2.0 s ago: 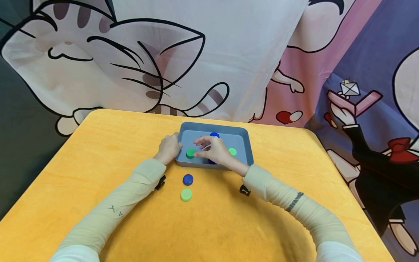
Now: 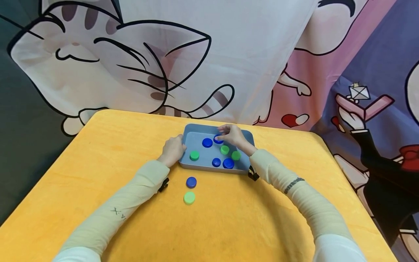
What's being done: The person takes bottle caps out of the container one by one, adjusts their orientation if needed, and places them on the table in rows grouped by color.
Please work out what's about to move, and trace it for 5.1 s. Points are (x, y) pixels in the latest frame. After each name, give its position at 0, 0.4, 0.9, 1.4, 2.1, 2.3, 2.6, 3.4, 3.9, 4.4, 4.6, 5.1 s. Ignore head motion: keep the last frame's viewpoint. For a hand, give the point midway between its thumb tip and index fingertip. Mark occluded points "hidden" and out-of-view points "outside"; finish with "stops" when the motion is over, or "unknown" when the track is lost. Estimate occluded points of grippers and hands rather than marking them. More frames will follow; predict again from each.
blue bottle cap: (218, 139) (218, 139) (218, 139) (218, 138) (217, 138) (218, 139) (218, 139) (217, 137) (218, 134) (220, 134) (220, 132) (222, 131)

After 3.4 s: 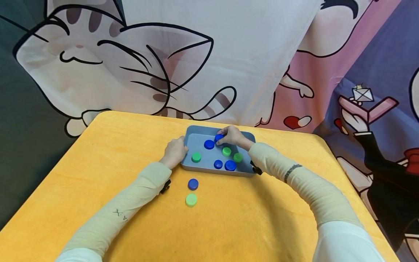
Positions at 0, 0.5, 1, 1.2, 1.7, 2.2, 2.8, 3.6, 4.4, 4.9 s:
blue bottle cap: (219, 138) (220, 136) (222, 135) (222, 134) (225, 133) (227, 138) (224, 149) (218, 162) (212, 178) (212, 185)
right hand: (217, 140) (218, 137) (218, 136) (219, 135) (222, 133) (223, 139) (221, 149) (214, 163) (208, 180) (208, 187)

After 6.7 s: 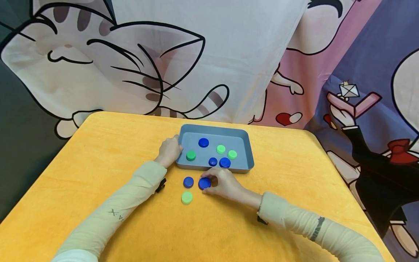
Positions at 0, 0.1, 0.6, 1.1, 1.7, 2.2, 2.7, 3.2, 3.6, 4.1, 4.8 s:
right hand: (201, 186) (201, 185) (201, 179) (199, 169) (192, 152) (190, 146) (186, 153) stops

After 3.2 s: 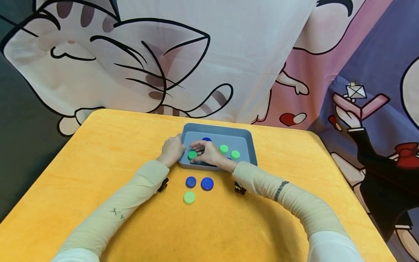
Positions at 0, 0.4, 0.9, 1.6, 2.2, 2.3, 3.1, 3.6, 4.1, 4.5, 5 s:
darker green bottle cap: (192, 155) (193, 155) (192, 155) (194, 152) (200, 148) (200, 149) (204, 157) (207, 172) (207, 194) (207, 203) (206, 203)
right hand: (189, 154) (189, 156) (189, 157) (191, 154) (195, 150) (196, 150) (199, 160) (202, 176) (203, 197) (202, 207) (201, 207)

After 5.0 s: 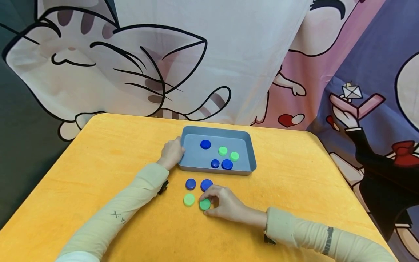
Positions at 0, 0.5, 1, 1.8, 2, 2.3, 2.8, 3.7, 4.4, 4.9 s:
right hand: (201, 209) (201, 208) (201, 206) (207, 181) (210, 172) (214, 161) (224, 154) (226, 163) stops

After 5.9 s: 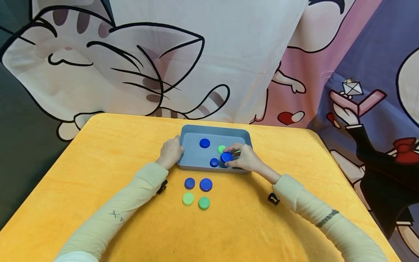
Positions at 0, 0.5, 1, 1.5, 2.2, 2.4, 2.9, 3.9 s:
blue bottle cap: (227, 157) (228, 159) (227, 169) (225, 177) (222, 185) stops
right hand: (224, 159) (225, 162) (224, 171) (223, 180) (219, 187) stops

